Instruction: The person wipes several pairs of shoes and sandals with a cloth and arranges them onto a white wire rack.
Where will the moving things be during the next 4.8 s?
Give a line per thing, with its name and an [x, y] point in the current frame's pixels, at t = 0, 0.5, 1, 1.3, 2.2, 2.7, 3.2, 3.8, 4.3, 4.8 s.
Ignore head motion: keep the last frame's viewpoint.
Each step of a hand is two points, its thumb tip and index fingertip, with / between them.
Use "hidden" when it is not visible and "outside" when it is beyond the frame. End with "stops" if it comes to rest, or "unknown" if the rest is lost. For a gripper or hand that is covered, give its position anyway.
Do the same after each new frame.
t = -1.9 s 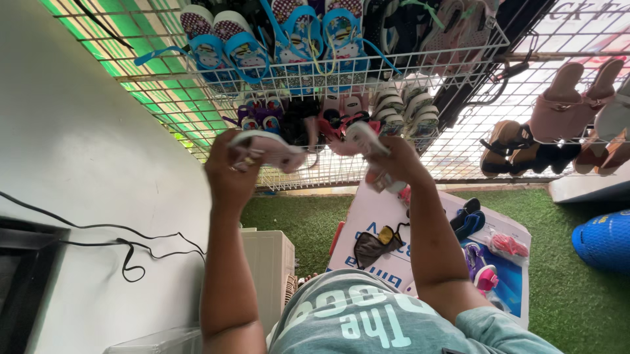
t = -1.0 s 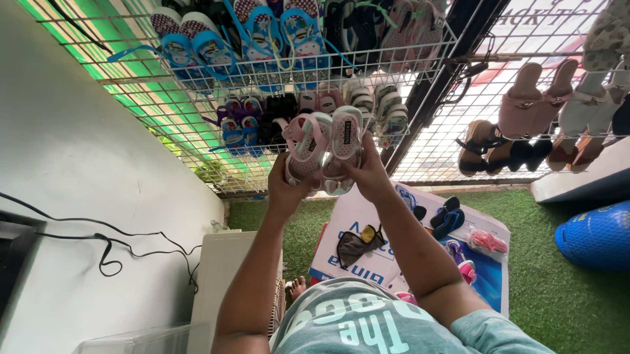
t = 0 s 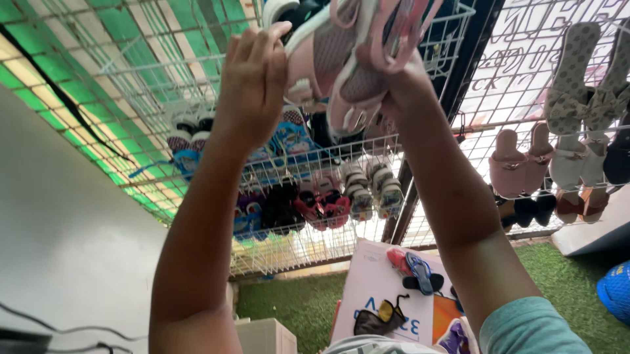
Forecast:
pale pink dotted sandal: [320, 49] outside outside outside [296, 17] [297, 22] [297, 22] [296, 20] [301, 39] [283, 28]
pale pink dotted sandal: [369, 61] outside outside outside [343, 12] [348, 16] [340, 14] [342, 16] [340, 21] [353, 34]
left hand: [284, 58]/[287, 46] outside outside outside [289, 23]/[285, 4] [286, 41]/[276, 12] [283, 39]/[273, 18] [283, 35]/[276, 27] [330, 12]/outside outside
right hand: [366, 49]/[356, 38] outside outside outside outside outside outside outside [352, 13]/outside [372, 17]/outside

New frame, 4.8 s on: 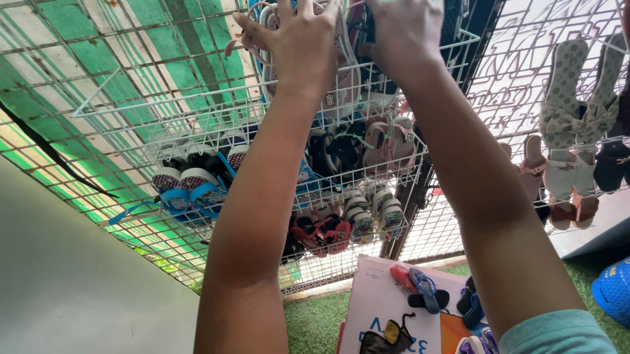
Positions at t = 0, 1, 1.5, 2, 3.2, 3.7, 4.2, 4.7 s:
pale pink dotted sandal: [270, 67] [272, 62] [303, 101] hidden hidden hidden hidden hidden
pale pink dotted sandal: [345, 69] [344, 75] [335, 61] [343, 52] hidden hidden hidden hidden
left hand: [313, 36]/outside [313, 32]/outside [343, 37]/[313, 11] [336, 47]/[325, 9] outside/[390, 347] outside outside outside

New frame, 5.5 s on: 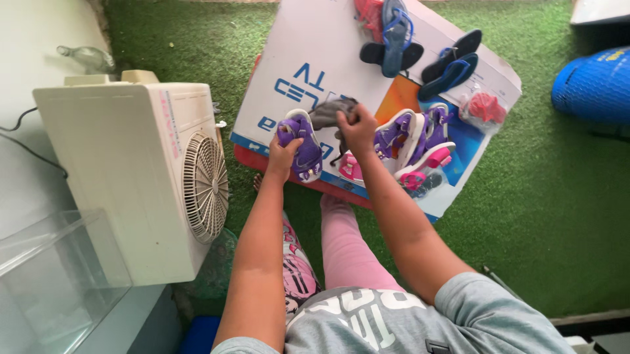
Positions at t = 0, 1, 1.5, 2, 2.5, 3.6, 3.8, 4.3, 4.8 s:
dark grey and yellow cloth: [333, 112] [420, 142] [345, 140] [379, 195] outside hidden outside hidden outside
purple sandal with white sole: [301, 146] [291, 243] [323, 209] [302, 232] [190, 324] hidden outside outside hidden
purple sandal with white sole: [436, 126] [365, 142] [353, 107] [328, 133] stops
pair of purple sandals with white soles: [399, 136] [350, 103] [320, 65] [309, 70] stops
left hand: [302, 140]/[296, 127] [267, 145]/[292, 156] [267, 139]/[288, 132] [243, 145]/[291, 135] [207, 161]/[224, 131] [84, 238]/[57, 142] outside/[46, 156] [11, 207]/[58, 137] [40, 260]/[36, 186]
right hand: [339, 114]/[351, 119] [398, 133]/[394, 125] [348, 135]/[344, 118] [356, 167]/[365, 143] [223, 232]/[227, 172] [78, 281]/[24, 194] [167, 221]/[135, 208] [108, 328]/[46, 227] [74, 322]/[16, 224]

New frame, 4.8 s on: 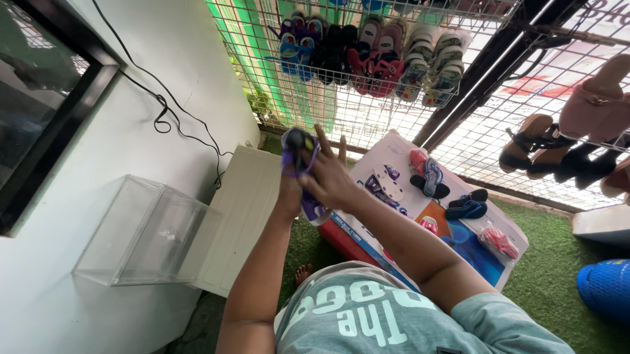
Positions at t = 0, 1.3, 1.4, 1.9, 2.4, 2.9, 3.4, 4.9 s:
dark grey and yellow cloth: [301, 149] [308, 193] [304, 197] [306, 203] [313, 191] [321, 194] [293, 166] [320, 149]
purple sandal with white sole: [304, 177] [273, 153] [273, 152] [281, 155] [292, 159] [282, 159] [264, 157] [294, 137]
left hand: [298, 158]/[305, 142] [249, 140]/[270, 132] [251, 139]/[270, 132] [261, 150]/[276, 139] [274, 151]/[287, 141] [256, 146]/[278, 139] [247, 151]/[269, 139] [286, 123]/[297, 119]
right hand: [302, 176]/[296, 147] [319, 191]/[315, 180] [316, 184]/[315, 169] [306, 190]/[302, 169] [312, 203]/[309, 171] [326, 201]/[308, 189] [313, 200]/[295, 169] [319, 135]/[315, 132]

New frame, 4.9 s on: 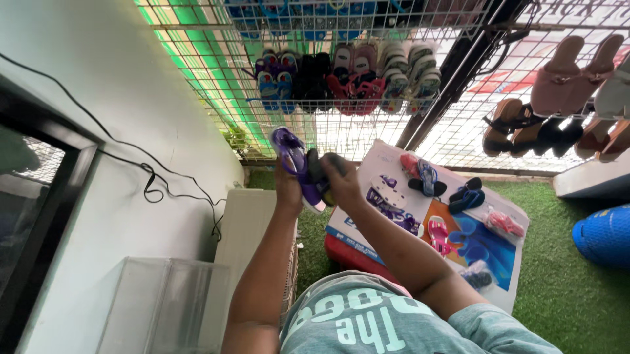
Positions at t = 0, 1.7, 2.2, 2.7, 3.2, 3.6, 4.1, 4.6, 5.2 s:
dark grey and yellow cloth: [326, 173] hidden outside outside outside outside outside outside outside
purple sandal with white sole: [296, 167] outside outside outside outside outside outside outside outside
left hand: [287, 156]/[295, 150] outside outside outside outside outside outside outside outside

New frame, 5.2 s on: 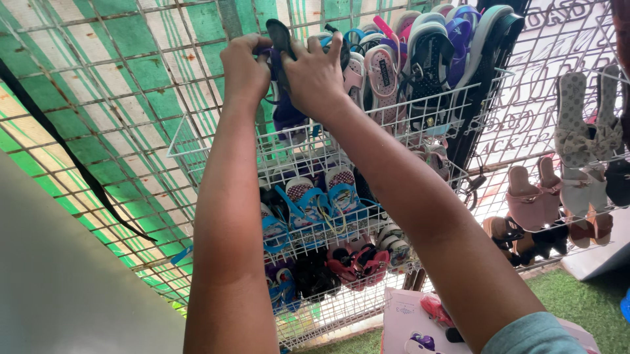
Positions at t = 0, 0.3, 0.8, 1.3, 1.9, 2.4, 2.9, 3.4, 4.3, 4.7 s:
dark grey and yellow cloth: [280, 44] [284, 42] [308, 35] [413, 166] [473, 274] outside outside outside [461, 309] [456, 314]
purple sandal with white sole: [288, 110] [288, 104] [289, 97] [289, 97] hidden hidden hidden hidden hidden hidden
purple sandal with white sole: hidden hidden hidden outside outside outside outside [437, 346] [436, 279] [430, 266]
left hand: [266, 57]/[268, 42] [270, 73]/[265, 51] [281, 63]/[260, 28] [383, 225]/[383, 206] [469, 317]/[470, 306] outside outside outside/[456, 347] [430, 285]/[455, 294] [426, 278]/[450, 289]
right hand: [295, 82]/[287, 56] [294, 87]/[288, 56] [300, 62]/[301, 15] [391, 189]/[406, 167] [472, 292]/[470, 274] outside outside [496, 347]/[489, 344] [458, 336]/[455, 301] [454, 334]/[461, 292]

